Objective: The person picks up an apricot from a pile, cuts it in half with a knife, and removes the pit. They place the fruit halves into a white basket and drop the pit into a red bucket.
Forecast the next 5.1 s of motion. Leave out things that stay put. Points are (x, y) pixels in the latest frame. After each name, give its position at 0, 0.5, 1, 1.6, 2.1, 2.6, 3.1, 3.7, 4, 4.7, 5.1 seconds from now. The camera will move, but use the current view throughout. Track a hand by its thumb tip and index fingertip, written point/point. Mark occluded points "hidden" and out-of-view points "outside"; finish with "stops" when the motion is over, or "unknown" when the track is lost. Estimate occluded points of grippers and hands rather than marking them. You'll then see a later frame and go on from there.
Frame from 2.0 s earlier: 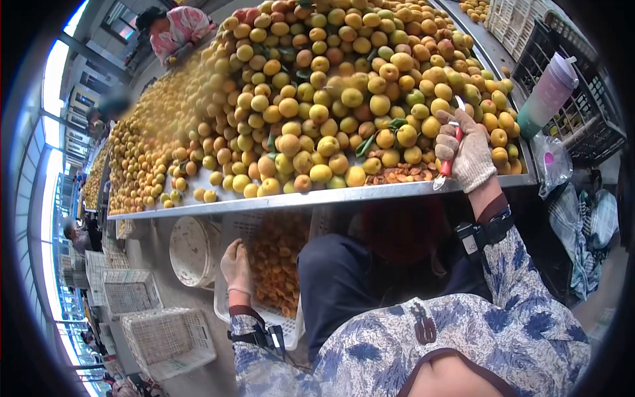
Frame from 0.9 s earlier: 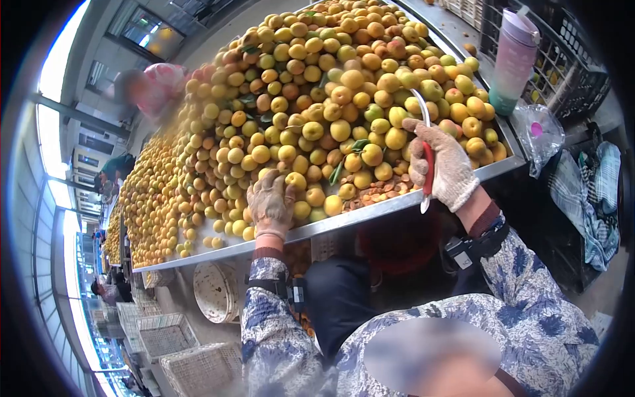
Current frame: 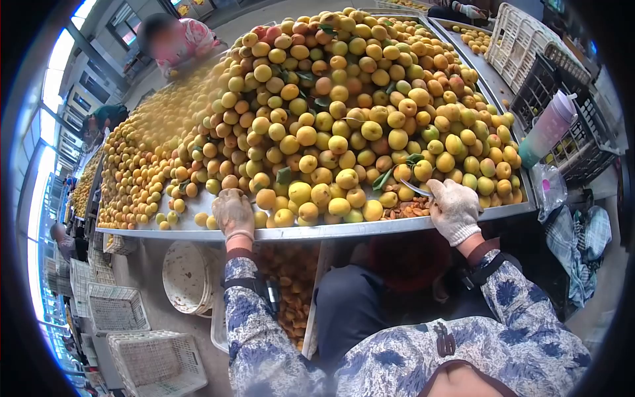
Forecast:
left hand: (243, 196)/(239, 195) (201, 204)/(186, 197) (242, 181)/(228, 167) (201, 196)/(197, 192) (239, 192)/(234, 175) (224, 201)/(210, 190) (243, 196)/(230, 190) (324, 162)/(321, 140) (259, 192)/(256, 178) (272, 197)/(265, 175) (237, 188)/(224, 167)

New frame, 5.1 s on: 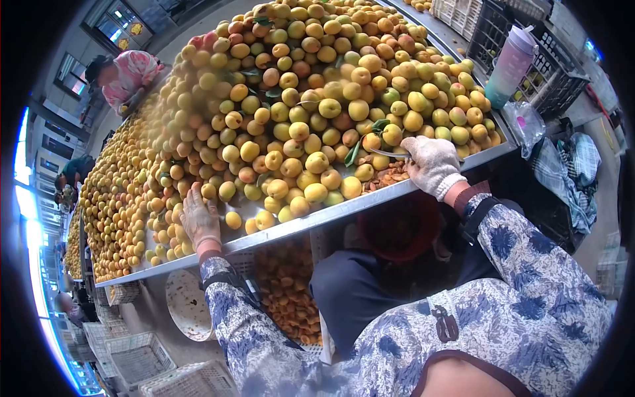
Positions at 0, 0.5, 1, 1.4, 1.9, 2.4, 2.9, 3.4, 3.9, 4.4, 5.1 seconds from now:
red-handled curved knife: (404, 156) (404, 156) (404, 156) (404, 156) (405, 156) (404, 155) (404, 156) (403, 151) (448, 207) (404, 240) (397, 263)
yellow-orange apricot with red blush: hidden hidden hidden hidden hidden hidden hidden (207, 262) (320, 284) (404, 267) (412, 284)
left hand: (212, 202)/(194, 186) (279, 205)/(257, 187) (227, 225)/(224, 226) (259, 200)/(241, 187) (216, 204)/(207, 191) (179, 209)/(157, 204) (255, 205)/(249, 188) (214, 273)/(199, 245) (295, 290)/(321, 259) (390, 274)/(401, 240) (411, 285)/(403, 267)
right hand: (412, 161)/(407, 148) (410, 160)/(409, 150) (411, 163)/(408, 149) (411, 159)/(408, 149) (414, 160)/(409, 148) (413, 159)/(408, 148) (411, 158)/(408, 147) (407, 157)/(407, 144) (433, 213)/(431, 192) (411, 274)/(403, 224) (405, 283)/(403, 246)

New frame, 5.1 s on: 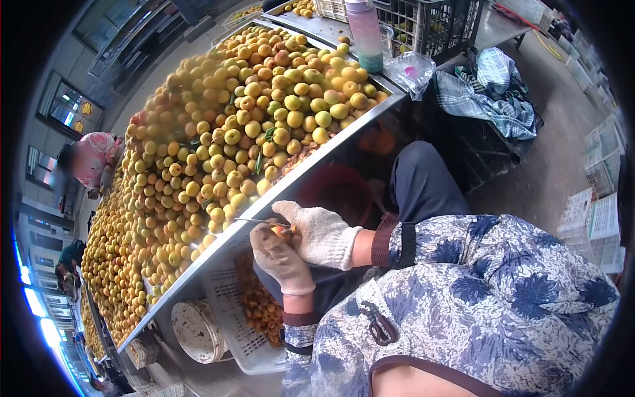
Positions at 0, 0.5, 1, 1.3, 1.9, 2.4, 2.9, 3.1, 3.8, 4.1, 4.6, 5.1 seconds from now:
red-handled curved knife: (275, 223) (288, 223) (296, 220) (291, 224) (290, 220) (286, 231) (291, 227) (287, 222) (314, 224) (316, 218) (323, 228) (325, 222)
yellow-orange apricot with red blush: (281, 233) (295, 233) (279, 233) (273, 230) (277, 222) (263, 227) (276, 223) (273, 223) (302, 228) (308, 223) (313, 233) (316, 224)
left hand: (266, 230)/(278, 225) (275, 225)/(287, 225) (252, 227)/(277, 216) (244, 233)/(270, 215) (252, 225)/(278, 210) (245, 232)/(264, 211) (264, 223)/(276, 213) (279, 217)/(264, 208) (317, 230)/(298, 220) (323, 225)/(301, 216) (325, 236)/(310, 227) (318, 233)/(309, 213)
right hand: (286, 237)/(278, 211) (293, 241)/(295, 221) (310, 258)/(305, 251) (303, 234)/(300, 212) (299, 236)/(291, 216) (294, 241)/(287, 225) (299, 233)/(293, 211) (293, 231)/(286, 214) (308, 234)/(304, 217) (310, 232)/(310, 218) (320, 248)/(317, 236) (327, 242)/(319, 237)

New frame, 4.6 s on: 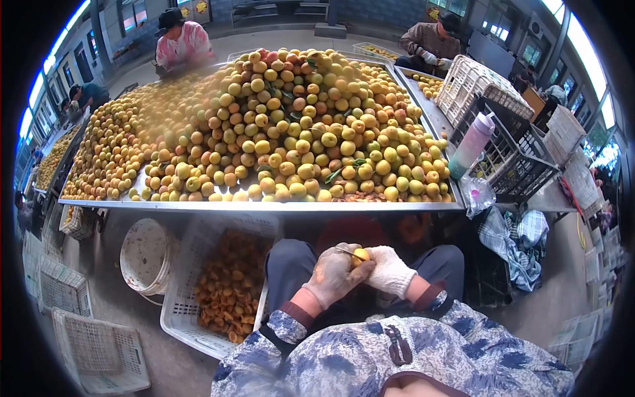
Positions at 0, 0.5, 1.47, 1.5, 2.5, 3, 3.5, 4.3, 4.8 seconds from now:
red-handled curved knife: (365, 260) (371, 256) (371, 233) (370, 231) (363, 241) (350, 245) (435, 194) (425, 192) (420, 191)
yellow-orange apricot with red blush: (360, 258) (368, 253) (353, 233) (353, 233) (357, 229) (324, 222) (367, 245) (377, 250) (374, 263)
left hand: (369, 266)/(361, 252) (364, 260)/(368, 242) (348, 222)/(357, 236) (348, 222)/(357, 237) (335, 207)/(355, 218) (302, 205)/(339, 202) (356, 218)/(376, 238) (399, 251)/(390, 240) (371, 229)/(380, 247)
right hand: (353, 273)/(354, 263) (363, 272)/(357, 264) (358, 255)/(351, 221) (359, 255)/(350, 221) (359, 238)/(362, 218) (343, 248)/(342, 214) (437, 174)/(413, 173) (416, 184)/(406, 179) (411, 185)/(397, 191)

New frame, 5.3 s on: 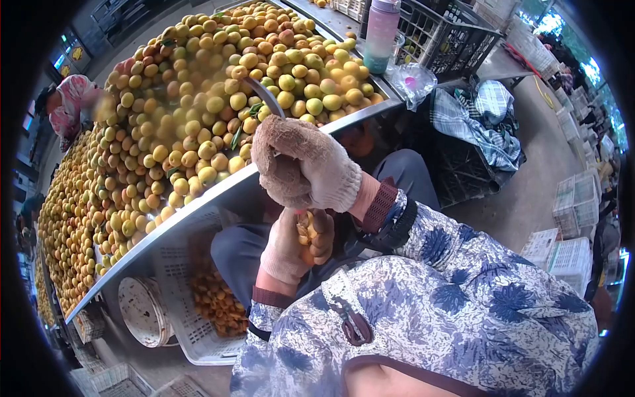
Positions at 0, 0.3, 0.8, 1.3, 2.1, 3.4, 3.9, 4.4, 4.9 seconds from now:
red-handled curved knife: (284, 129) (317, 119) (267, 211) (272, 212) (297, 152) (243, 156) stops
yellow-orange apricot with red blush: (306, 229) (282, 212) (261, 201) (268, 199) (199, 232) hidden hidden hidden hidden
left hand: (297, 198)/(315, 225) (251, 187)/(295, 193) (229, 190)/(272, 181) (242, 188)/(276, 188) (169, 228)/(190, 214) (166, 190)/(155, 185) (102, 225)/(87, 231) (120, 194)/(109, 193) (163, 187)/(153, 165)
right hand: (272, 127)/(269, 162) (289, 104)/(282, 117) (277, 220)/(257, 187) (286, 214)/(267, 201) (292, 169)/(293, 160) (246, 155)/(241, 150) stops

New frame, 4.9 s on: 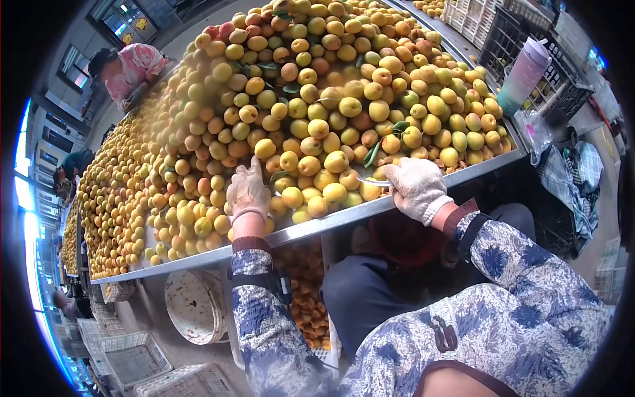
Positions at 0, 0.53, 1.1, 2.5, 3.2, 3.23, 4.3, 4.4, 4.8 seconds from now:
red-handled curved knife: (388, 184) (387, 184) (387, 183) (387, 184) (387, 184) (387, 184) (389, 184) (389, 185) (411, 196)
orange apricot: hidden hidden hidden hidden hidden hidden (230, 204) (243, 228) (323, 271)
left hand: (262, 189)/(250, 159) (260, 188)/(248, 169) (168, 219)/(154, 212) (171, 222)/(163, 219) (211, 205)/(194, 195) (211, 207)/(195, 198) (236, 213)/(235, 198) (251, 239)/(240, 214) (292, 277)/(315, 253)
right hand: (397, 183)/(390, 175) (395, 183)/(392, 174) (394, 183)/(390, 172) (395, 183)/(390, 172) (394, 183)/(390, 172) (394, 183)/(390, 172) (395, 185)/(394, 176) (395, 185)/(394, 178) (407, 198)/(404, 175)

